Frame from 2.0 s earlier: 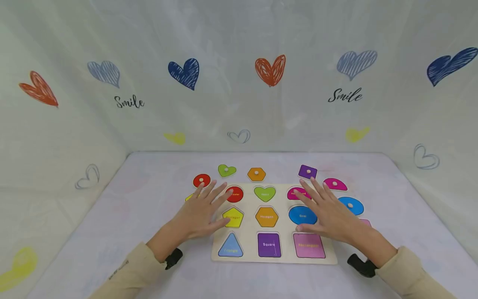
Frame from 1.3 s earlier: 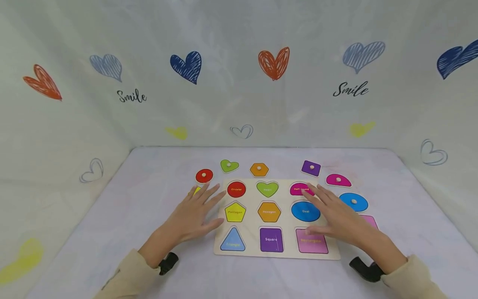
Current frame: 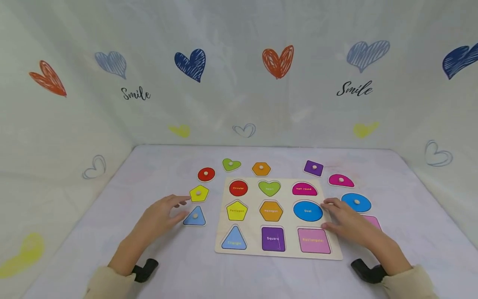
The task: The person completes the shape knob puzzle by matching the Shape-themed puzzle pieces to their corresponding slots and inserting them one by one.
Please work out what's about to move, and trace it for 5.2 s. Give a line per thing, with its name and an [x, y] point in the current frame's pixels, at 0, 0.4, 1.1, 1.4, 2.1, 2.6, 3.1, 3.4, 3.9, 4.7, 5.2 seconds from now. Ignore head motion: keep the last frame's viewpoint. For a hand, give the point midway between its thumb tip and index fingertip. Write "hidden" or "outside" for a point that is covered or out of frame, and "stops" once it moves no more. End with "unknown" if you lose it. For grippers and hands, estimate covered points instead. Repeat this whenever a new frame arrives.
light blue triangle puzzle piece: [195, 218] [195, 218] [196, 217] [196, 217] [199, 214] [212, 217] [224, 227] [230, 231] [233, 236] stops
left hand: [184, 209] [190, 216] [192, 220] [191, 220] [193, 216] [206, 220] [219, 229] [224, 233] [230, 238] [232, 241] [232, 242]

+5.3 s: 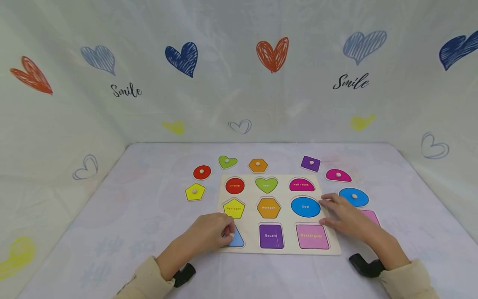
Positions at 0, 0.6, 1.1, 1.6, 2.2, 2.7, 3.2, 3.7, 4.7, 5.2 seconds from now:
yellow pentagon puzzle piece: [195, 193] [195, 193] [195, 193] [195, 193] [196, 192] [196, 191] [195, 192] [196, 190] [214, 194] [222, 197]
left hand: [229, 240] [227, 225] [209, 199] [195, 191] [191, 191] [190, 193] [189, 194] [190, 192] [207, 195] [215, 199]

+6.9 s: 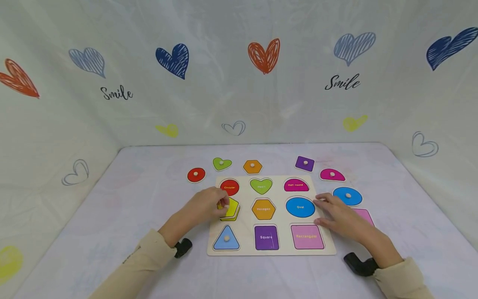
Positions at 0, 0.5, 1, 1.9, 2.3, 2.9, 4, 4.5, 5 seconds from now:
left hand: [223, 211] [224, 212] [224, 213] [225, 213] [225, 212] [207, 182] [193, 172] stops

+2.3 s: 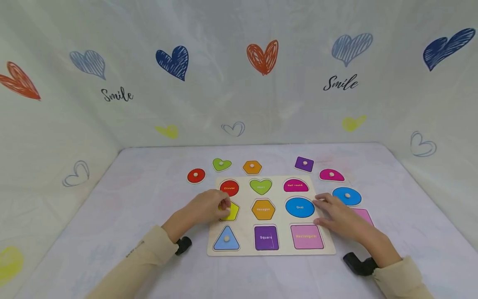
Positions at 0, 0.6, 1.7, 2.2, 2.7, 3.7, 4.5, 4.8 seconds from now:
red circle puzzle piece: [196, 175] hidden [196, 176] [196, 175] [196, 175] [202, 172] [209, 173] [211, 173]
left hand: [225, 213] [207, 183] [193, 173] [192, 175] [192, 176] [197, 172] [205, 173] [207, 173]

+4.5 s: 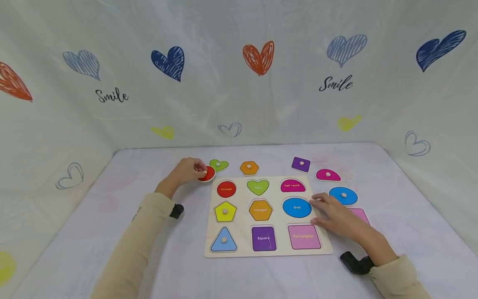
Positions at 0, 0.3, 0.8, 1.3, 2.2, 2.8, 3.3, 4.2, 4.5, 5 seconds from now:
red circle puzzle piece: [206, 174] [208, 174] [213, 177] [220, 180] [225, 186] stops
left hand: [202, 174] [203, 174] [209, 176] [216, 180] [222, 186] [224, 189] [223, 190] [224, 174] [218, 165] [214, 164]

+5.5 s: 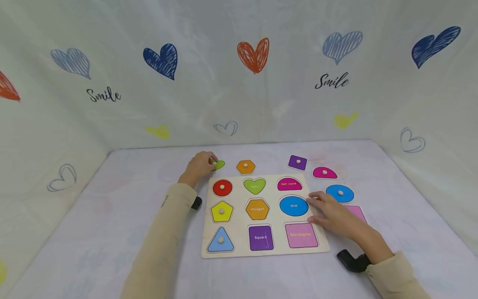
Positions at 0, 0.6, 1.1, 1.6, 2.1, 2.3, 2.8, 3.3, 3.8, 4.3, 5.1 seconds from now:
green heart puzzle piece: [216, 164] [216, 165] [215, 163] [214, 162] [226, 164] [228, 165] [229, 165] [241, 170] [257, 176] [256, 182] [256, 185]
left hand: [212, 164] [211, 164] [208, 163] [208, 161] [219, 165] [221, 166] [223, 167] [236, 170] [253, 176] [253, 182] [253, 186]

